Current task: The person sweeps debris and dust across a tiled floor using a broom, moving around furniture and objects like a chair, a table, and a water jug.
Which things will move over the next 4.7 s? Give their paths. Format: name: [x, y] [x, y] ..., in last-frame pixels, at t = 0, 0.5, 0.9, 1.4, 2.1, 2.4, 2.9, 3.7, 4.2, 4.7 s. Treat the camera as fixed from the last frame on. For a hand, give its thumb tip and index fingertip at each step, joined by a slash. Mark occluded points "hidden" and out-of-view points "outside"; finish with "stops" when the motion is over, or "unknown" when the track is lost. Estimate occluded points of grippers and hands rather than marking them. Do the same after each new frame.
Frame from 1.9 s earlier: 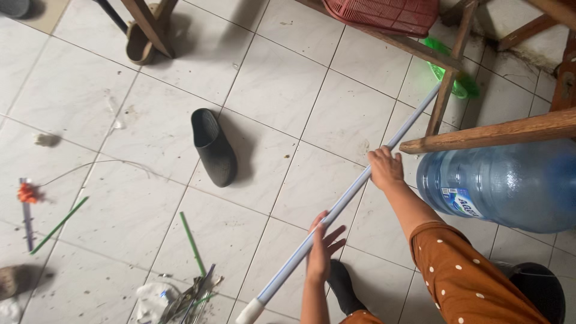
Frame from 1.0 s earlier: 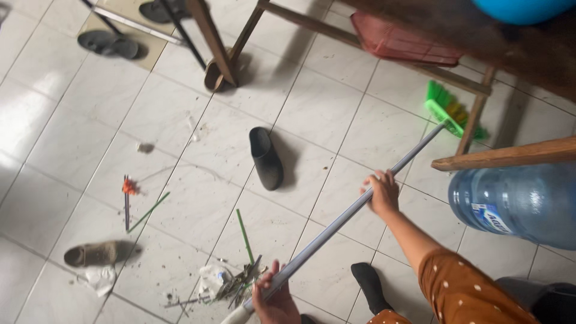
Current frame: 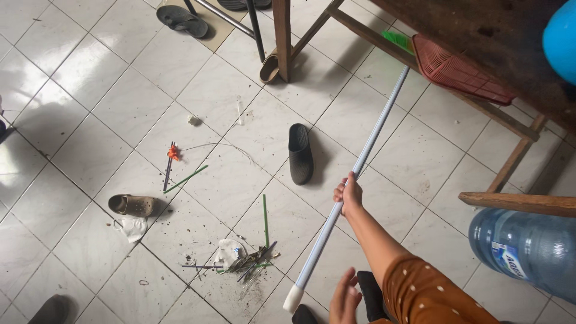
green broom with pale handle: [360, 165] [363, 146] [347, 119] [336, 174] [317, 217] [351, 295] [472, 228] outside outside outside
left hand: [347, 284]/[345, 263] [327, 245]/[321, 237] [325, 203]/[322, 200] [303, 247]/[303, 243] outside unknown
right hand: [352, 171]/[346, 180] [354, 172]/[345, 180] [334, 172]/[332, 174] [312, 260]/[311, 241] [291, 214]/[296, 205] [308, 266]/[308, 265] [408, 215]/[411, 216] [400, 306]/[411, 308] outside outside

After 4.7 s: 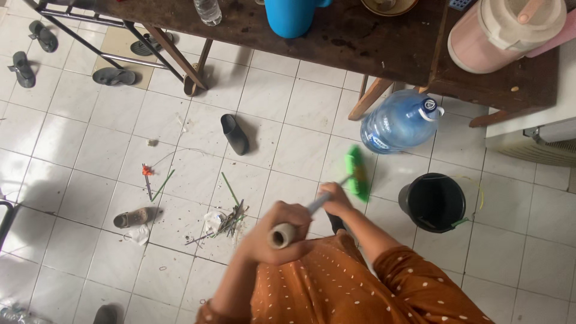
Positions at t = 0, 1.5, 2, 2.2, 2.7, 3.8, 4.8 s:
green broom with pale handle: [327, 195] [272, 134] [221, 154] [241, 129] [190, 99] [174, 170] [94, 170]
left hand: [309, 249]/[288, 244] [279, 195]/[254, 184] [179, 192]/[161, 196] [174, 194]/[156, 192] [143, 102]/[127, 119] [83, 223]/[99, 240] [27, 164]/[68, 190]
right hand: [317, 197]/[325, 198] [260, 148]/[268, 152] [228, 176]/[234, 174] [253, 147]/[258, 148] [216, 136]/[223, 131] [204, 178]/[206, 172] [155, 195]/[159, 179]

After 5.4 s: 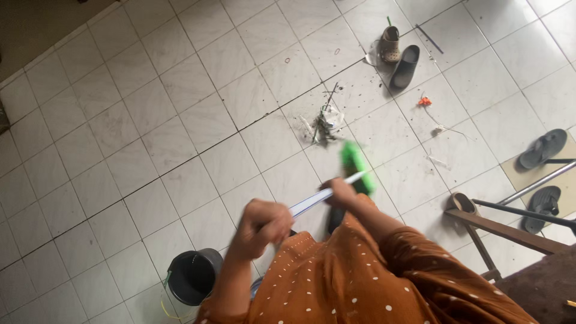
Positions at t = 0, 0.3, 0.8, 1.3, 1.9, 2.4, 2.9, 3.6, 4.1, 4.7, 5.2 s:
green broom with pale handle: [330, 191] [278, 203] [198, 219] [178, 196] [42, 230] [66, 181] outside outside [54, 168] outside outside
left hand: [282, 221]/[270, 239] [148, 279]/[158, 283] [136, 299]/[125, 306] [19, 264]/[52, 278] outside outside outside outside outside outside outside
right hand: [324, 197]/[321, 192] [280, 205]/[282, 199] [220, 223]/[216, 218] [211, 198]/[210, 196] [88, 237]/[90, 233] [122, 188]/[122, 185] outside outside [86, 180]/[103, 176] outside outside

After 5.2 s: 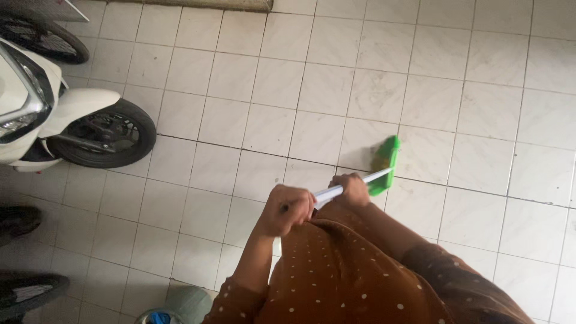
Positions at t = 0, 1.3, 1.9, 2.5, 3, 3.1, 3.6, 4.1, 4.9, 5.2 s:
green broom with pale handle: [344, 187] [198, 224] [153, 132] [331, 92] outside [302, 1] outside outside outside outside
left hand: [304, 201]/[299, 217] [121, 257]/[113, 266] [99, 168]/[93, 171] [264, 51]/[262, 74] outside outside outside outside outside outside
right hand: [332, 189]/[334, 189] [213, 230]/[214, 224] [160, 141]/[174, 139] [321, 100]/[324, 106] [256, 13]/[259, 9] [296, 38]/[295, 37] outside [386, 16]/[389, 17] outside outside

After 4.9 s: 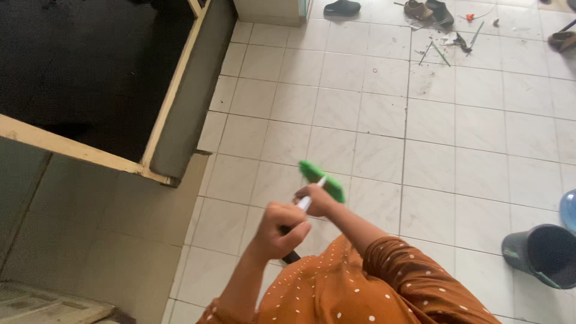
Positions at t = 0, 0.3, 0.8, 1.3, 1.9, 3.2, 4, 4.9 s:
green broom with pale handle: [310, 197] [315, 150] [326, 88] [325, 1] outside outside outside outside
left hand: [304, 227]/[287, 232] [288, 167]/[281, 179] [334, 71]/[313, 68] outside outside outside outside outside
right hand: [296, 203]/[297, 201] [303, 152]/[314, 158] [306, 111]/[315, 118] [300, 43]/[309, 47] outside/[320, 1] outside outside outside

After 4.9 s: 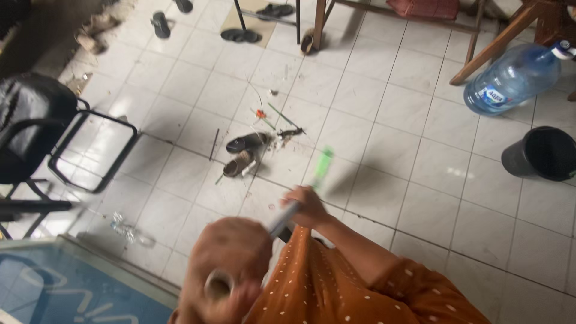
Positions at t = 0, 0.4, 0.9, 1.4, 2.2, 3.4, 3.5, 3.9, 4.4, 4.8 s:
green broom with pale handle: [297, 206] [301, 164] [320, 96] [293, 49] outside [307, 94] [310, 88] [286, 57] [270, 112] [228, 63]
black clog: [248, 143] [248, 143] [248, 143] [248, 143] [248, 143] [248, 143] [248, 143] [248, 143] [248, 143] [244, 74]
dirty beige clog: [238, 164] [238, 164] [238, 164] [238, 164] [238, 164] [238, 164] [238, 164] [238, 164] [238, 164] [185, 21]
orange scrap with thin stem: [260, 114] [260, 114] [260, 114] [260, 114] [260, 114] [260, 114] [260, 114] outside hidden hidden
green straw: [283, 116] [283, 116] [283, 116] [283, 116] [283, 116] [283, 116] [283, 116] [283, 116] [283, 116] [238, 54]
purple straw: [214, 144] [214, 144] [214, 144] [214, 144] [214, 144] [214, 144] [214, 144] [214, 144] [214, 144] [181, 36]
crumpled white wrapper: [279, 141] [279, 141] [279, 141] [279, 141] [279, 141] [279, 141] [279, 141] outside outside outside
dark clump of twigs and debris: [291, 133] [291, 133] [291, 133] [291, 133] [291, 133] [291, 133] [291, 133] [205, 12] hidden hidden
small paper wad: [274, 92] [274, 92] [274, 92] [274, 92] [274, 92] [274, 92] [274, 92] outside hidden hidden
left hand: [257, 286]/[234, 287] [284, 170]/[273, 180] [277, 77]/[267, 89] [326, 15]/[312, 23] outside outside [333, 31]/[343, 36] [331, 38]/[344, 42] [278, 37]/[286, 43] [245, 52]/[256, 53]
right hand: [282, 204]/[291, 208] [293, 167]/[296, 168] [314, 120]/[318, 122] [285, 84]/[291, 86] [278, 29]/[280, 31] [325, 129]/[319, 134] [319, 124]/[313, 128] [294, 91]/[288, 94] [286, 148]/[285, 149] [244, 92]/[241, 92]

